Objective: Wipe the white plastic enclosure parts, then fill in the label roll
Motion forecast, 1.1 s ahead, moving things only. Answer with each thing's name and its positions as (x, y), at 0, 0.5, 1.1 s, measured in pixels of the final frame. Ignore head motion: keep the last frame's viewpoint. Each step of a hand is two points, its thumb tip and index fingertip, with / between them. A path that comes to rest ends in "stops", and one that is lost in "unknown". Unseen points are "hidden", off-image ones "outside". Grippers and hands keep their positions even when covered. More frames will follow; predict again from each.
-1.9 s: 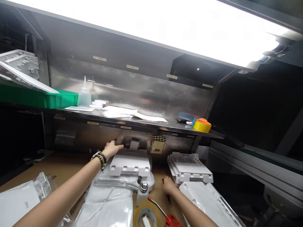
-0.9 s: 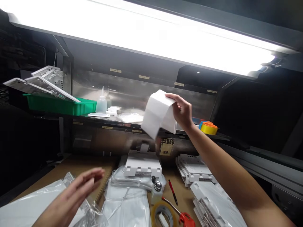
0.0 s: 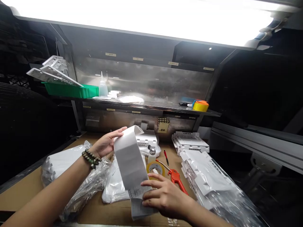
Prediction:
long white printed label strip: (132, 165) (132, 165) (144, 172)
left hand: (124, 135)/(127, 129) (121, 136)/(122, 134) (121, 155)/(123, 152)
right hand: (147, 200)/(143, 206) (153, 170)/(150, 163) (149, 168)/(145, 167)

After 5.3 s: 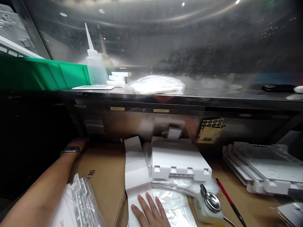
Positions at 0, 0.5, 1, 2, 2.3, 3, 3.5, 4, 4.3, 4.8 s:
long white printed label strip: hidden (137, 182) outside outside outside outside outside outside outside outside
red pen: (230, 201) (230, 201) (230, 201) (230, 201) (230, 201) outside hidden hidden hidden hidden

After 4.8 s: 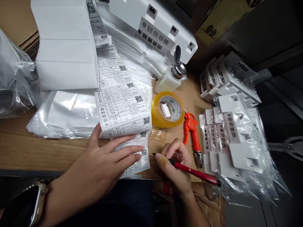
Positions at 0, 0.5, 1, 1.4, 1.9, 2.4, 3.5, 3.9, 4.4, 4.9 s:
long white printed label strip: (114, 91) (110, 90) (110, 90) (110, 90) (104, 98) (105, 100) (100, 106) (97, 111) (96, 107) (99, 106)
red pen: (188, 170) (183, 170) (179, 167) (186, 160) (178, 172) (170, 165) (183, 162) (177, 182) (178, 189) (167, 169)
left hand: (118, 160)/(141, 157) (131, 168)/(142, 157) (132, 170)/(143, 159) (133, 174)/(141, 163) (128, 184)/(136, 167) (131, 180)/(136, 161) (121, 194)/(133, 176) (120, 207)/(132, 185) (119, 193)/(133, 175) (122, 190)/(131, 172)
right hand: (157, 153)/(169, 158) (152, 153)/(167, 165) (150, 153)/(164, 165) (161, 146)/(173, 157) (144, 156)/(157, 162) (140, 152)/(154, 163) (152, 151)/(167, 160) (150, 163)/(154, 168) (144, 168)/(155, 168) (136, 157)/(149, 168)

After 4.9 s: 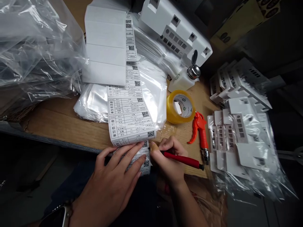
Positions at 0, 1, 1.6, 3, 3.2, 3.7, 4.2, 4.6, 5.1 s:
red pen: (178, 158) (177, 158) (200, 166) (179, 160) (187, 154) (181, 154) (177, 154) (184, 150) (196, 162)
left hand: (141, 168)/(147, 157) (140, 167)/(147, 156) (133, 165)/(144, 149) (140, 156)/(147, 144) (139, 158)/(147, 146) (141, 159)/(148, 148) (141, 159)/(148, 148) (141, 160)/(148, 151) (134, 165)/(148, 150)
right hand: (152, 144)/(163, 154) (151, 145)/(163, 155) (174, 145)/(182, 151) (155, 146)/(168, 157) (161, 144)/(175, 153) (156, 141)/(169, 151) (153, 141)/(165, 151) (158, 139)/(170, 148) (166, 149)/(180, 160)

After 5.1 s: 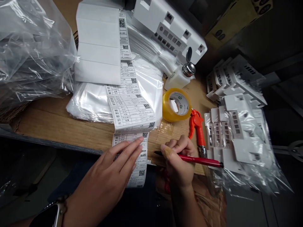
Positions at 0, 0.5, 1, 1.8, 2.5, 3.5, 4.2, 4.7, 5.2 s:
red pen: (191, 159) (175, 154) (175, 153) (175, 147) (179, 143) (170, 147) (176, 144) (171, 145) (178, 142)
left hand: (131, 164)/(144, 148) (140, 163)/(147, 148) (139, 161)/(147, 148) (137, 159)/(145, 145) stops
right hand: (162, 147)/(177, 157) (152, 140)/(163, 149) (151, 140)/(162, 150) (152, 135)/(164, 144) (154, 135)/(167, 143) (147, 138)/(158, 146) (152, 134)/(164, 143) (149, 135)/(160, 144) (154, 133)/(167, 141)

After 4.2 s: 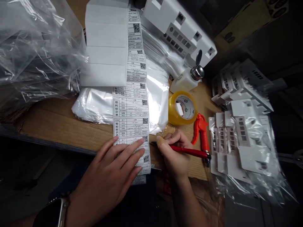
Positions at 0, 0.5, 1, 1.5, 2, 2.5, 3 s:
long white printed label strip: (128, 98) (128, 98) (125, 100) (126, 102) (126, 102) (123, 106) (123, 106)
red pen: (182, 150) (176, 151) (184, 148) (176, 149) (175, 148) (180, 147) (176, 147)
right hand: (157, 138)/(169, 148) (153, 139)/(165, 149) (159, 137)/(172, 146) (153, 137)/(164, 146) (153, 137)/(164, 146) (154, 137)/(167, 146) (151, 138)/(163, 148)

